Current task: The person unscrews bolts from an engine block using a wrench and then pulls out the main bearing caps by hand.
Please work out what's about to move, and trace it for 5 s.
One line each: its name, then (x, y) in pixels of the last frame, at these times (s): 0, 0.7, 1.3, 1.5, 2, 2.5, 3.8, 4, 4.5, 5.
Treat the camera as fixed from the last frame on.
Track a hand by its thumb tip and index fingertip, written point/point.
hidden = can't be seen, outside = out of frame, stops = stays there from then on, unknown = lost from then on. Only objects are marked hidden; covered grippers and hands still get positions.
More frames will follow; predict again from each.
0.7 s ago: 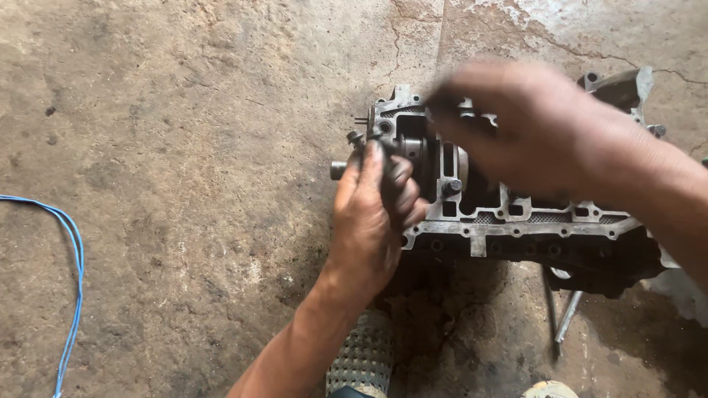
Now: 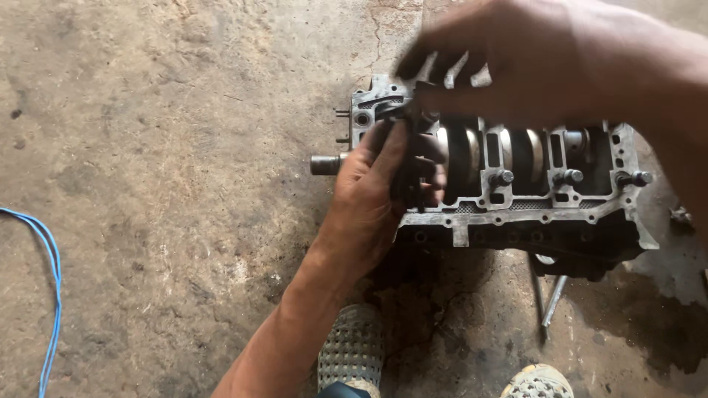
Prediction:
bunch of long dark bolts: (403, 153) (414, 145) (408, 138) (433, 145) (436, 137) (463, 150) (500, 135) (502, 144) (519, 137) (521, 160)
long dark bolt: (435, 148) (425, 116) hidden hidden hidden hidden hidden hidden hidden hidden
long dark bolt: (570, 177) (570, 177) (570, 177) (570, 177) (570, 177) (570, 177) (523, 128) hidden hidden hidden
long dark bolt: hidden hidden (556, 114) (556, 109) (557, 96) (559, 82) hidden hidden hidden hidden
long dark bolt: hidden hidden hidden hidden hidden hidden hidden (608, 113) (649, 154) hidden
long dark bolt: (636, 178) (636, 178) (636, 178) (636, 178) (636, 178) (636, 178) (636, 178) (636, 178) (636, 178) (604, 176)
left hand: (403, 133)/(425, 130) (405, 125)/(427, 131) (432, 126)/(444, 129) (428, 113)/(457, 136) (446, 129)/(463, 137) (464, 114)/(479, 148) (515, 101)/(512, 124) (540, 124)/(525, 136) (556, 114)/(537, 140) (570, 150)/(552, 157)
right hand: (439, 91)/(428, 78) (444, 122)/(435, 107) (528, 103)/(522, 90) (483, 111)/(485, 105) (516, 191)/(522, 177) (527, 134)/(533, 115) (565, 127)/(555, 114) (583, 99)/(577, 78) (666, 133)/(633, 102) (604, 192)/(596, 166)

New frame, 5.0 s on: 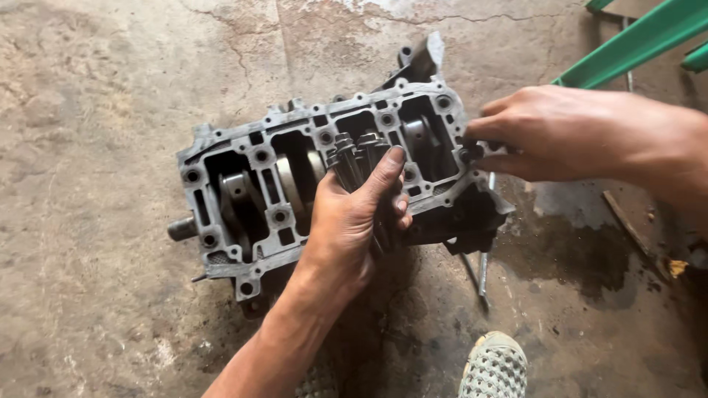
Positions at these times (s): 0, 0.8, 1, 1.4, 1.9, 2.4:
bunch of long dark bolts: (365, 177) (401, 188) (468, 189) (550, 208) (512, 231) (532, 209)
long dark bolt: (470, 153) (462, 91) (507, 187) hidden hidden hidden
left hand: (398, 156)/(395, 163) (429, 157)/(425, 169) (504, 175)/(488, 185) (599, 254)/(512, 196) (470, 294)/(471, 233) (226, 225)/(201, 207)
right hand: (467, 172)/(458, 147) (469, 133)/(447, 105) (528, 171)/(475, 191) (557, 195)/(510, 205) (519, 254)/(486, 251) (514, 218)/(531, 207)

